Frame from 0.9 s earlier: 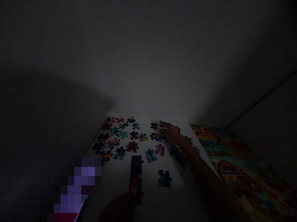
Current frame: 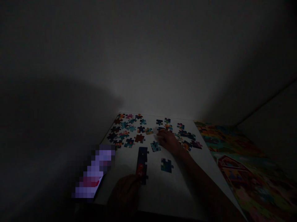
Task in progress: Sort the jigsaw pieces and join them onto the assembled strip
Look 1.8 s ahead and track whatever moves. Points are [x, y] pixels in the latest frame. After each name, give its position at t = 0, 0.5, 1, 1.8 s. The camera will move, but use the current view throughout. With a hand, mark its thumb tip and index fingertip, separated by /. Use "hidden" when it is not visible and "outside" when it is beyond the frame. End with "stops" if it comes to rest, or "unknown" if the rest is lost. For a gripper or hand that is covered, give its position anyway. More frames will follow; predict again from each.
right hand: [159, 139]/[156, 136] [157, 149]/[154, 140] [157, 143]/[155, 141] [157, 151]/[156, 142]

